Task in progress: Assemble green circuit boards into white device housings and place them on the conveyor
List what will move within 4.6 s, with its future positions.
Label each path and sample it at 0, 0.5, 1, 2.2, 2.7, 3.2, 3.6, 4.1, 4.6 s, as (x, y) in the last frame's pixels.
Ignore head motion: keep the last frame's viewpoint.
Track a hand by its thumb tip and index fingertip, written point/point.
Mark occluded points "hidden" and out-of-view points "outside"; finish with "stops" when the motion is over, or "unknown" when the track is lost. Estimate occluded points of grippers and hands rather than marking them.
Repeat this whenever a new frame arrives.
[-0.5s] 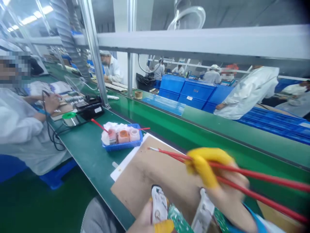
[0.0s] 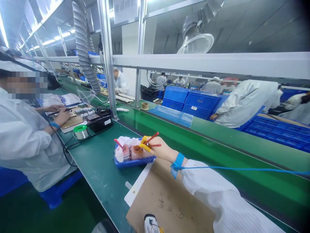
pair of red brushes: (149, 142) (160, 165) stops
right hand: (141, 147)/(142, 147) (177, 194)/(175, 203) outside unknown

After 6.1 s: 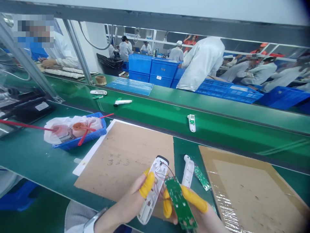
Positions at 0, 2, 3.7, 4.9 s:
white housing with green circuit board: (154, 189) (147, 189) (147, 189) (152, 198)
left hand: (155, 174)/(161, 186) (150, 196)/(155, 175) (131, 174)/(155, 170) (153, 167)/(160, 177)
right hand: (183, 192)/(167, 197) (156, 197)/(156, 179) (150, 204)/(146, 179) (163, 218)/(153, 220)

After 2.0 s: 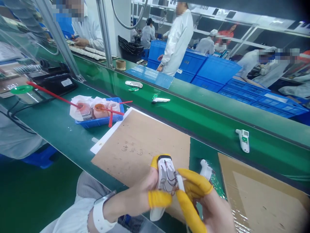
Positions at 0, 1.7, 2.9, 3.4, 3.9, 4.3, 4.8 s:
white housing with green circuit board: (164, 184) (168, 186) (172, 197) (171, 190) (180, 169) (185, 165) (195, 120)
white housing with green circuit board: (134, 84) (134, 84) (134, 84) (134, 84) (134, 84) (134, 84) (188, 102)
left hand: (177, 197)/(178, 174) (158, 169)/(181, 169) (180, 167)/(185, 178) (172, 162)/(178, 169) (190, 156)/(187, 160) (195, 153)/(194, 157) (190, 106)/(188, 102)
right hand: (179, 197)/(179, 179) (175, 204)/(172, 177) (190, 224)/(174, 221) (176, 195)/(163, 181) (182, 173)/(171, 158) (186, 168)/(169, 169) (193, 116)/(193, 119)

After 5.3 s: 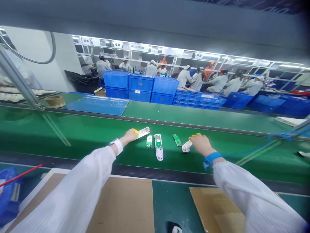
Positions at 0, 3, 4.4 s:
white housing with green circuit board: (177, 229) outside outside
white housing with green circuit board: (142, 133) outside outside
white housing with green circuit board: (188, 145) outside outside

